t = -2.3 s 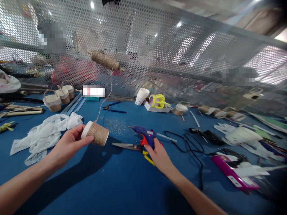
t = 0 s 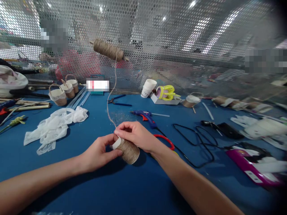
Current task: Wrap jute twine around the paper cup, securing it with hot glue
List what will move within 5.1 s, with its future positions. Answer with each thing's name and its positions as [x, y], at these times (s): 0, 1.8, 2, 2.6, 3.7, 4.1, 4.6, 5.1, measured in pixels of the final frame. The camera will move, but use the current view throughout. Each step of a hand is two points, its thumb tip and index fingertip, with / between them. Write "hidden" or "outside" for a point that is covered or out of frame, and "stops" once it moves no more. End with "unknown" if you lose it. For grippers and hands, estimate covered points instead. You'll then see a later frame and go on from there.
twine-wrapped paper cup: [126, 149] [116, 125] stops
blue hot glue gun: [146, 116] [145, 124] [139, 126] [136, 132] [135, 134] [136, 133] [137, 131] [137, 130]
jute twine strand: [109, 100] [110, 93] stops
left hand: [122, 151]/[121, 150] [114, 128]/[110, 120] [116, 130]/[112, 123] [116, 130]/[112, 123] [116, 131]/[112, 122] stops
right hand: [115, 131]/[116, 135] [137, 131]/[136, 133] [134, 132]/[133, 131] [133, 134]/[134, 138] [134, 137]/[135, 140] [135, 136]/[135, 139] [135, 133]/[136, 136] [135, 134]/[137, 137]

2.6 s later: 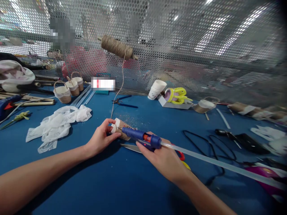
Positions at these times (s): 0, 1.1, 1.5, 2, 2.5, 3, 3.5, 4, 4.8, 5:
right hand: [139, 140]/[140, 144] [140, 143]/[141, 147] [141, 142]/[141, 146] [141, 139]/[142, 142] [141, 139]/[143, 144] [140, 139]/[143, 143] [141, 139]/[139, 142] [140, 144]/[143, 149] stops

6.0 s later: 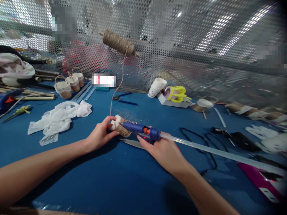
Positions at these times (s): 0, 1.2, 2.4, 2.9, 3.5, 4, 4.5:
twine-wrapped paper cup: [121, 126] [122, 126] [122, 126] [122, 125] [122, 126] [120, 124] [125, 135]
blue hot glue gun: [144, 131] [146, 128] [145, 128] [141, 137] [146, 126] [146, 110] [140, 116]
left hand: [119, 132]/[117, 123] [118, 133]/[117, 123] [118, 133]/[117, 122] [119, 133]/[117, 122] [118, 133]/[117, 122] [114, 130]/[114, 120] [120, 143]/[126, 138]
right hand: [140, 136]/[137, 136] [145, 136]/[137, 134] [145, 134]/[136, 134] [139, 142]/[141, 145] [142, 133]/[138, 133] [145, 110]/[147, 118] [130, 107]/[122, 125]

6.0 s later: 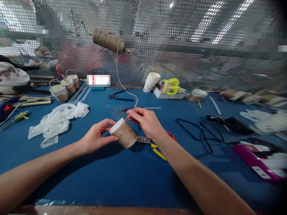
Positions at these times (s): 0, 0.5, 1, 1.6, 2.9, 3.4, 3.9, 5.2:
twine-wrapped paper cup: [124, 133] [124, 132] [124, 132] [124, 132] [119, 126] [119, 126] [118, 123] [118, 123]
blue hot glue gun: [130, 110] [130, 110] [130, 110] [130, 110] [130, 110] [130, 110] [130, 110] [138, 106]
jute twine strand: [126, 90] [124, 88] [125, 89] [122, 87] [109, 87] stops
left hand: [118, 138]/[117, 128] [118, 138]/[117, 128] [118, 138]/[117, 127] [117, 138]/[117, 130] [114, 125]/[113, 129] stops
right hand: [128, 111]/[127, 113] [127, 112]/[126, 115] [128, 111]/[127, 114] [125, 114]/[127, 120] unknown

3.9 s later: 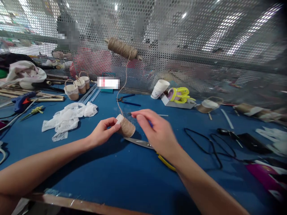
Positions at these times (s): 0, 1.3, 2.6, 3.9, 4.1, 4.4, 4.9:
blue hot glue gun: [134, 113] [146, 112] [148, 129] [145, 131] [147, 129] [145, 131] [148, 128]
left hand: [121, 125]/[119, 130] [120, 126]/[119, 130] [121, 126]/[123, 129] [122, 129]/[123, 129] [122, 129]/[123, 129] [122, 129]/[123, 129] [122, 132]/[123, 122]
right hand: [135, 118]/[131, 115] [148, 120]/[150, 113] [144, 133]/[140, 133] [142, 135]/[143, 140] [143, 133]/[145, 140] [143, 135]/[142, 138] [147, 132]/[141, 134]

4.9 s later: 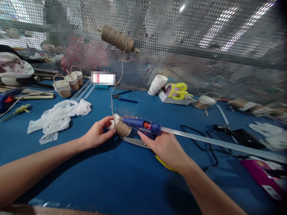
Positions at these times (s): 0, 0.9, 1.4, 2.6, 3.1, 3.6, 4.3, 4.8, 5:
blue hot glue gun: [145, 126] [145, 127] [145, 128] [146, 126] [147, 124] [145, 128] [146, 126] [147, 120] [155, 111]
right hand: [144, 131]/[138, 132] [144, 131]/[138, 133] [141, 133]/[141, 135] [146, 132]/[139, 132] [144, 131]/[138, 132] [143, 133]/[138, 134] [144, 133]/[138, 133] [140, 126]/[143, 133] [148, 115]/[151, 119]

